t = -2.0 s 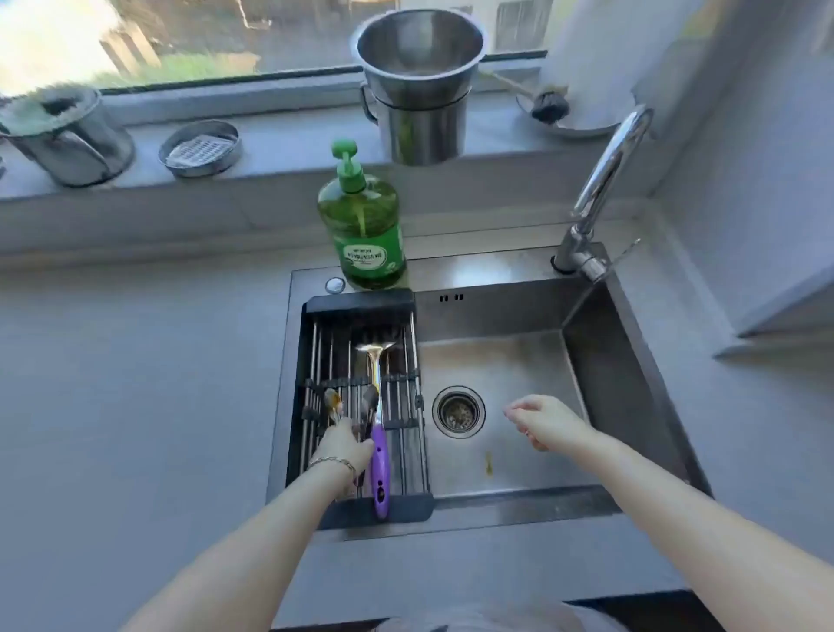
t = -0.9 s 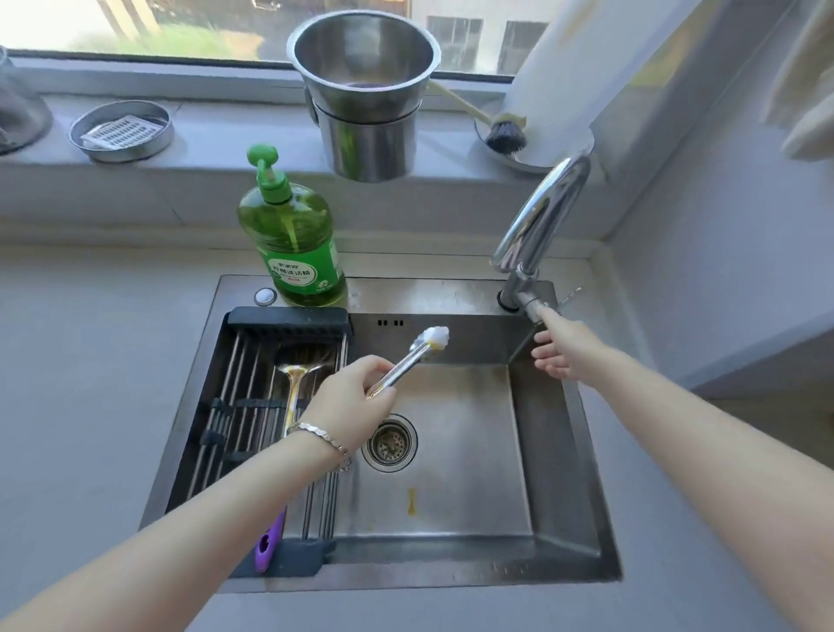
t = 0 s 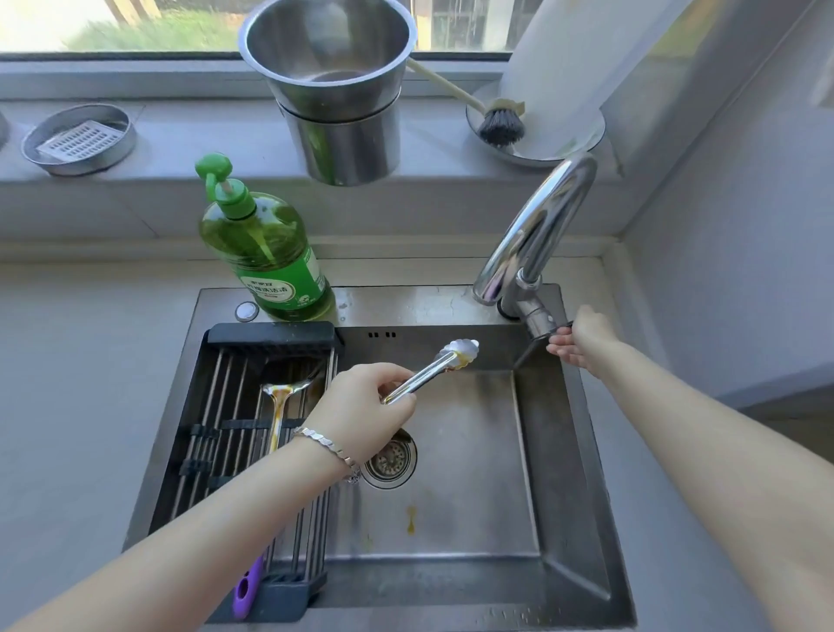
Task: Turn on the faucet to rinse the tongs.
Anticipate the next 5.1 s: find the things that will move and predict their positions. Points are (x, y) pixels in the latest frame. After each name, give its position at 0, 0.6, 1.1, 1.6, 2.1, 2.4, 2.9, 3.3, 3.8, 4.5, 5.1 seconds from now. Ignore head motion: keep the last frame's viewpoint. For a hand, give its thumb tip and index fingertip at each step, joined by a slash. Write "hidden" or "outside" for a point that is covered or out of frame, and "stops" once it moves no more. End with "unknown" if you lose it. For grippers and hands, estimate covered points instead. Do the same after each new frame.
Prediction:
metal tongs: (424, 377) (418, 398) (391, 384) (460, 368) (460, 351) (404, 368) (378, 418) (383, 390) (454, 352) (349, 390) (405, 402)
left hand: (407, 393)/(425, 384) (402, 421)/(420, 400) (382, 406)/(396, 386) (467, 344)/(464, 367) (464, 342)/(446, 366) (378, 340)/(384, 353) (374, 420)/(367, 439) (364, 427)/(363, 418) (442, 383)/(440, 373) (334, 393)/(334, 387) (400, 427)/(400, 431)
right hand: (581, 312)/(551, 335) (452, 330)/(445, 352) (404, 354)/(407, 351) (525, 319)/(515, 338) (513, 307)/(504, 325) (463, 311)/(454, 333) (458, 364)/(450, 383) (446, 363)/(426, 362) (535, 328)/(520, 320) (426, 346)/(418, 358) (414, 381)/(417, 374)

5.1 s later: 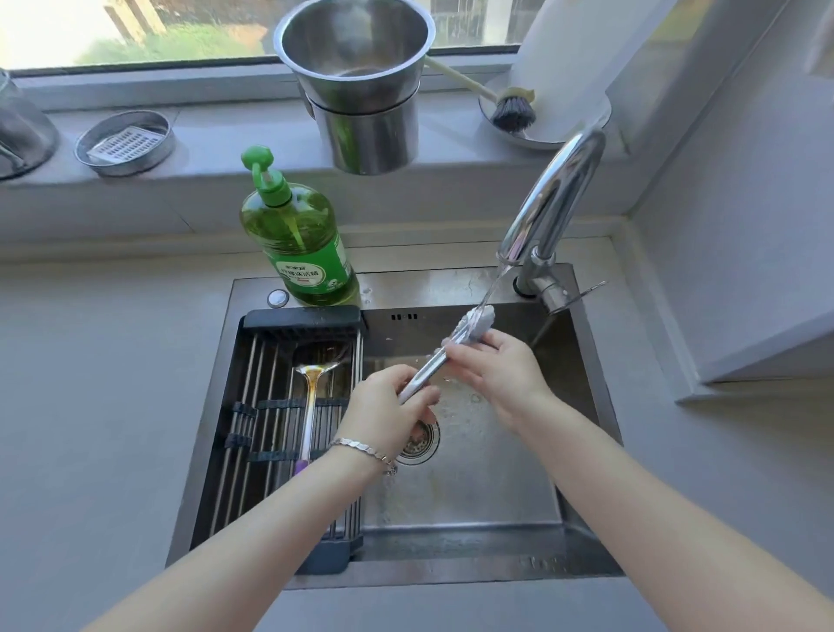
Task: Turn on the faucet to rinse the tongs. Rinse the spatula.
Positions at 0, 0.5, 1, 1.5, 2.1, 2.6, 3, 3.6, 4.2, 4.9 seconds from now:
metal tongs: (437, 362) (456, 340) (495, 323) (434, 359) (416, 359) (472, 337) (470, 378) (491, 431) (473, 439) (473, 439)
metal spatula with purple handle: (306, 440) (306, 440) (306, 440) (306, 440) (306, 440) (306, 440) (306, 440) (306, 440) (309, 413) (291, 435)
left hand: (432, 385)/(433, 390) (453, 345)/(448, 372) (476, 341)/(494, 351) (413, 390)/(415, 401) (399, 398)/(384, 380) (455, 358)/(444, 346) (470, 376)/(463, 378) (410, 419)/(411, 409) (331, 432)/(294, 403) (298, 454)/(287, 481)
right hand: (444, 343)/(447, 336) (467, 314)/(465, 323) (514, 293)/(510, 306) (448, 318)/(446, 330) (456, 343)/(450, 327) (523, 313)/(522, 291) (500, 363)/(491, 380) (481, 453)/(520, 443) (487, 448)/(492, 440) (467, 392)/(454, 368)

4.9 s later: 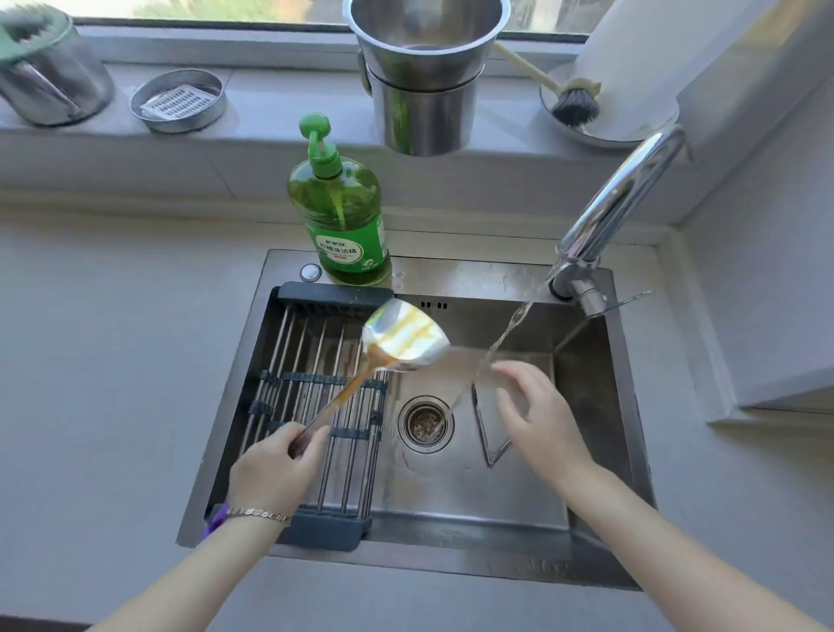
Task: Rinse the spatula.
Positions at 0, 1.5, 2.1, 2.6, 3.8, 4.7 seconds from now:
metal spatula with purple handle: (332, 409) (421, 403) (505, 368) (473, 359) (408, 412) (413, 404)
left hand: (323, 429)/(311, 454) (413, 406)/(385, 425) (431, 398)/(423, 396) (405, 397)/(391, 409) (392, 405)/(357, 398) (370, 429)/(339, 421)
right hand: (500, 387)/(489, 362) (510, 335)/(525, 314) (534, 336)/(533, 330) (456, 353)/(467, 339) (514, 406)/(507, 366) (493, 400)/(500, 327)

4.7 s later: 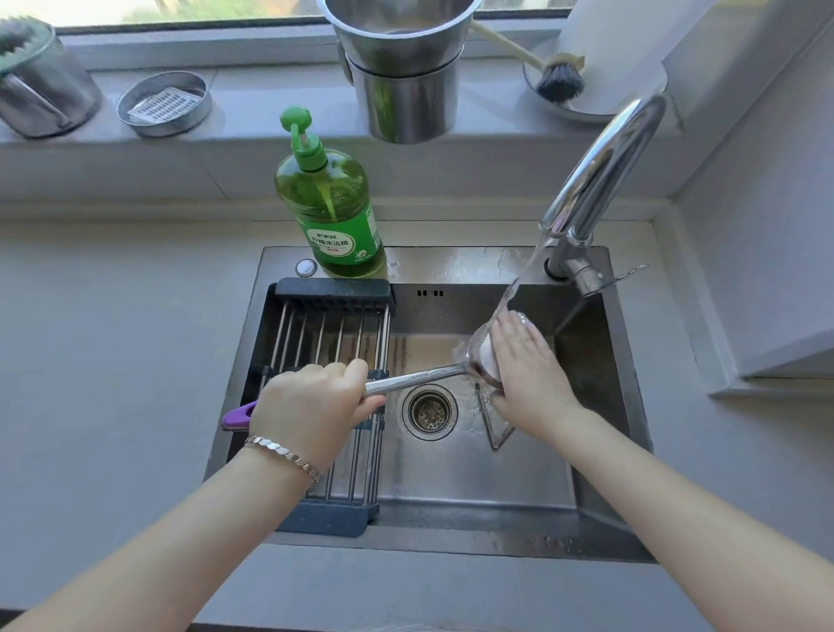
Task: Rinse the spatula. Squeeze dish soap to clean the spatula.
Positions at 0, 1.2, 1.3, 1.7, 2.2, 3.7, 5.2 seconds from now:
metal spatula with purple handle: (397, 383) (522, 333) (548, 323) (521, 355) (440, 335) (372, 394) (311, 347)
left hand: (368, 416)/(335, 408) (486, 366)/(455, 365) (502, 349)/(480, 346) (491, 358)/(483, 343) (397, 320)/(384, 293) (399, 385)/(388, 388) (332, 331)/(328, 342)
right hand: (490, 382)/(493, 310) (561, 317)/(562, 305) (584, 314)/(587, 299) (558, 342)/(561, 345) (450, 333)/(456, 346) (579, 263)/(636, 255) (286, 113)/(289, 138)

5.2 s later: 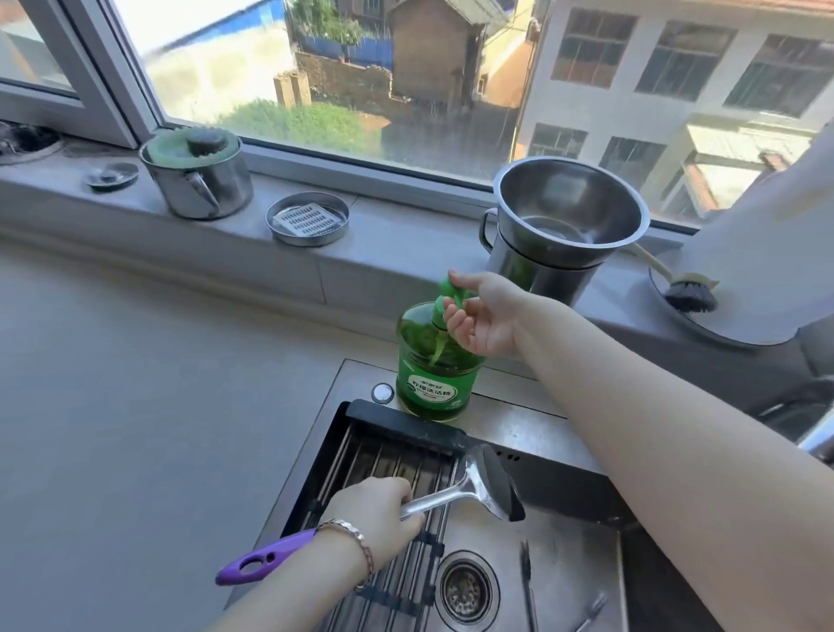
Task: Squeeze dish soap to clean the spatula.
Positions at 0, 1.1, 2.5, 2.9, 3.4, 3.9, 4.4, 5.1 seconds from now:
metal spatula with purple handle: (391, 515) (388, 510) outside outside outside outside outside (467, 627)
left hand: (420, 503)/(409, 511) (416, 499)/(403, 505) outside outside outside outside outside (486, 628)/outside
right hand: (442, 276)/(445, 305) (441, 273)/(442, 305) outside/(555, 590) outside/(596, 560) outside/(615, 569) outside/(637, 592) outside/(602, 580) outside/(548, 586)

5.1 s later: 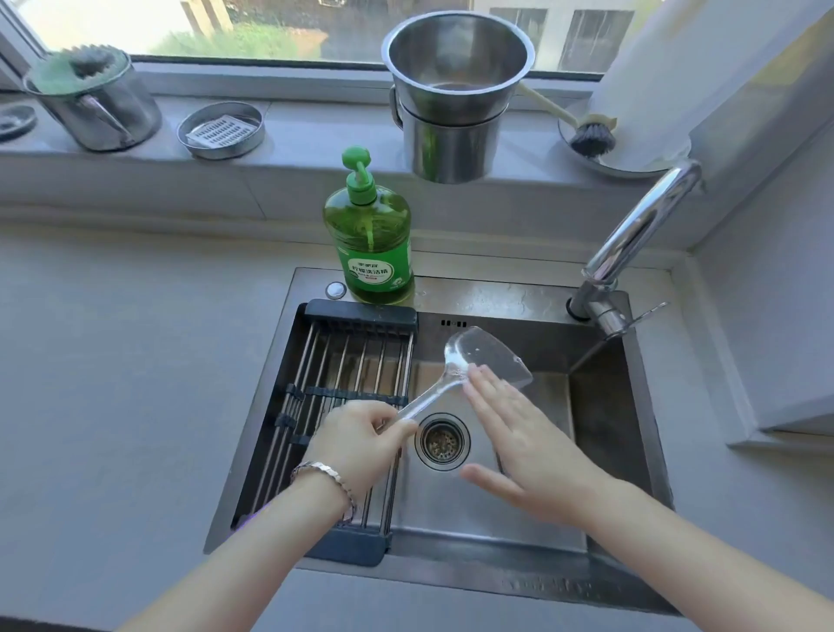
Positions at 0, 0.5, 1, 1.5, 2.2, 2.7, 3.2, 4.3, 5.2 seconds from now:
metal spatula with purple handle: (401, 418) (342, 378) (344, 352) (352, 358) (374, 378) (446, 411) (476, 402) (498, 410) (490, 413)
left hand: (414, 414)/(403, 432) (369, 362)/(354, 375) (362, 338)/(353, 350) (370, 345)/(363, 357) (383, 373)/(383, 371) (435, 428)/(435, 434) (445, 457)/(430, 458) (444, 431)/(420, 449) (440, 425)/(419, 437)
right hand: (452, 460)/(465, 383) (395, 192)/(399, 222) (343, 141)/(340, 164) (341, 147)/(348, 169) (430, 242)/(386, 262) (461, 408)/(476, 376) (534, 364)/(508, 367) (482, 405)/(481, 399) (476, 412)/(486, 398)

